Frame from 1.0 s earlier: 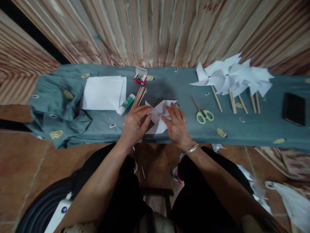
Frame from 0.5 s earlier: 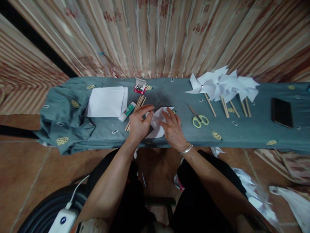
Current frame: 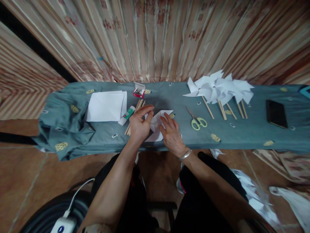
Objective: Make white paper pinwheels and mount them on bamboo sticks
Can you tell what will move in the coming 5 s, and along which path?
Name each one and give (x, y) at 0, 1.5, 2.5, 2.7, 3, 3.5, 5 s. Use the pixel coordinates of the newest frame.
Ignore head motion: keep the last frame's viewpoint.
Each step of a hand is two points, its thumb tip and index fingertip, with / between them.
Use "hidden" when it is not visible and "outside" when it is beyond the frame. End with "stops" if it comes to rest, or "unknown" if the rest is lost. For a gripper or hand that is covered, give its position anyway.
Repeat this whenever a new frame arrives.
right hand: (163, 130)/(157, 129) (164, 129)/(157, 126) (170, 127)/(160, 122) (170, 127)/(160, 123) (167, 129)/(157, 126) (166, 129)/(157, 126) (168, 126)/(159, 125)

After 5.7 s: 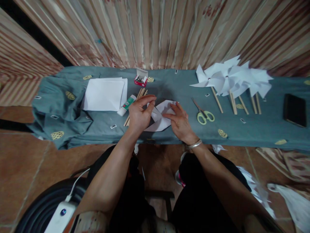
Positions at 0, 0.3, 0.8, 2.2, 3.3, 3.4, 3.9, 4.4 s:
right hand: (173, 119)/(162, 116) (172, 117)/(162, 115) (169, 120)/(160, 116) (169, 120)/(160, 119) (172, 119)/(162, 116) (174, 117)/(164, 114) (176, 113)/(177, 103) (177, 110)/(173, 105)

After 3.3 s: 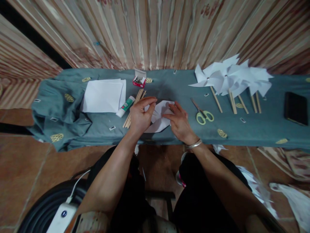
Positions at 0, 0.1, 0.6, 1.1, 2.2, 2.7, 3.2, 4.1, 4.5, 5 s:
left hand: (154, 104)/(158, 101) (154, 104)/(158, 101) (149, 102)/(152, 99) (150, 104)/(154, 102) (143, 98)/(141, 89) (143, 100)/(141, 90) (143, 101)/(142, 90) (142, 102)/(142, 91) (142, 103)/(141, 92) (136, 97)/(137, 92)
right hand: (171, 120)/(161, 117) (173, 118)/(163, 115) (175, 113)/(175, 104) (175, 111)/(171, 106) (137, 78)/(136, 82) (137, 82)/(139, 83) (137, 80)/(137, 80) (138, 80)/(138, 81) (137, 81)/(138, 84) (141, 86)/(141, 89)

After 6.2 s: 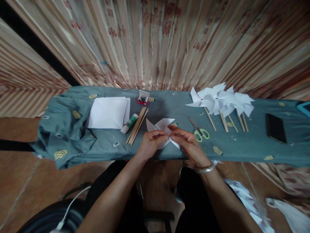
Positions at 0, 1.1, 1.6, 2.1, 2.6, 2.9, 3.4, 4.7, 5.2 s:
metal thumbtack: (169, 135) (169, 137) (167, 136) (176, 130) hidden hidden hidden (169, 136) (169, 135)
bamboo stick: hidden hidden hidden hidden (148, 122) (147, 129) stops
left hand: (171, 137)/(169, 137) (170, 137)/(168, 135) (169, 136)/(168, 133) (158, 131)/(155, 128) (148, 136)/(143, 130) (154, 134)/(150, 127) (164, 131)/(160, 126) (170, 137)/(166, 132) (170, 138)/(167, 134)
right hand: (171, 136)/(170, 136) (169, 140)/(170, 138) (168, 139)/(170, 138) (177, 133)/(178, 132) (175, 135)/(176, 134) (173, 136)/(173, 136) (176, 134)/(176, 132) (172, 137)/(170, 138) (171, 136)/(169, 139)

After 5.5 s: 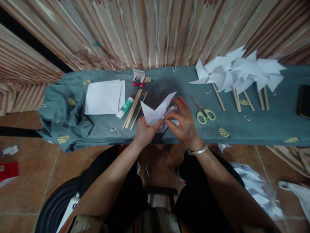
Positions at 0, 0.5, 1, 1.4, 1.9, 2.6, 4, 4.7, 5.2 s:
right hand: (166, 120)/(164, 122) (166, 120)/(165, 122) (166, 120)/(165, 121) (165, 120)/(165, 121) (165, 120)/(167, 119) (166, 117)/(169, 114) (165, 120)/(167, 115) (165, 121)/(166, 118) (166, 121)/(166, 120)

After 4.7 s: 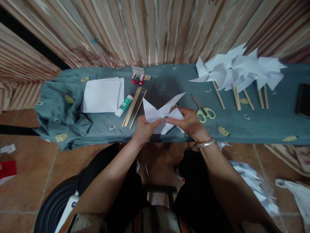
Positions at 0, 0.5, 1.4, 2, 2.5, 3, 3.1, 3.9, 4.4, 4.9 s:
white paper pinwheel: (164, 116) (164, 117) (164, 125) (169, 122) (175, 123) (174, 126) (174, 126) (173, 127) (176, 122) (177, 119)
metal thumbtack: (166, 118) (166, 119) (168, 125) hidden hidden (173, 114) (173, 115) (173, 116) hidden hidden
bamboo stick: (138, 109) (138, 109) (138, 102) (150, 107) (151, 115) (154, 119) (155, 119) (154, 120) (150, 121) (149, 123)
left hand: (165, 120)/(163, 115) (166, 121)/(163, 116) (140, 106)/(145, 97) (156, 104)/(157, 101) (162, 111)/(162, 112) (163, 117)/(164, 116) (163, 117)/(165, 116) (163, 120)/(167, 116) stops
right hand: (165, 120)/(166, 116) (165, 119)/(166, 118) (169, 127)/(165, 124) (174, 124)/(169, 121) (179, 121)/(175, 120) (177, 123)/(173, 117) (176, 124)/(173, 118) (177, 123)/(172, 118) (177, 121)/(175, 115) unknown

